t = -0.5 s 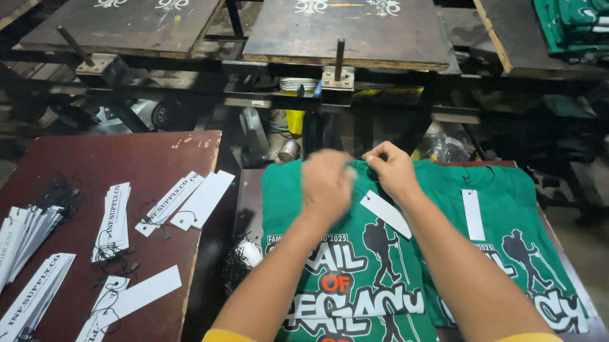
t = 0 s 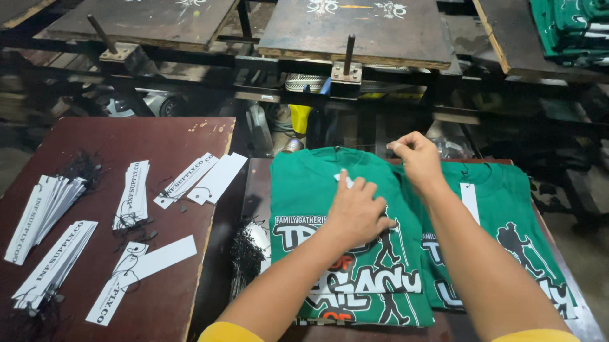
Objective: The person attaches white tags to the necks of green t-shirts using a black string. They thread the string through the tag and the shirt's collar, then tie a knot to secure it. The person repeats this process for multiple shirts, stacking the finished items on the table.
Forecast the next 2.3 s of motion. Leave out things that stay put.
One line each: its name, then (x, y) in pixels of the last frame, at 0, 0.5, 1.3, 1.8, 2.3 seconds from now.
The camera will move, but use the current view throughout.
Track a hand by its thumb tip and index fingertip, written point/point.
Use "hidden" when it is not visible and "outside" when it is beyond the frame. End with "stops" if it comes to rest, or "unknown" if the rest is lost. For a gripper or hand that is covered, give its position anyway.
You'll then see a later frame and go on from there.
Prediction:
white paper tag: (346, 181) (311, 155) stops
folded green printed t-shirt: (341, 224) (341, 224) (346, 228) (352, 230) (351, 231)
black string: (364, 148) (373, 162) (366, 167) stops
left hand: (393, 223)/(377, 206) (342, 195)/(339, 186) (384, 267)/(384, 264) (384, 260)/(384, 259) (380, 271)/(382, 276)
right hand: (394, 147)/(395, 146) (416, 165)/(417, 165) (432, 195)/(432, 193) (429, 181)/(405, 172) (394, 163)/(393, 149)

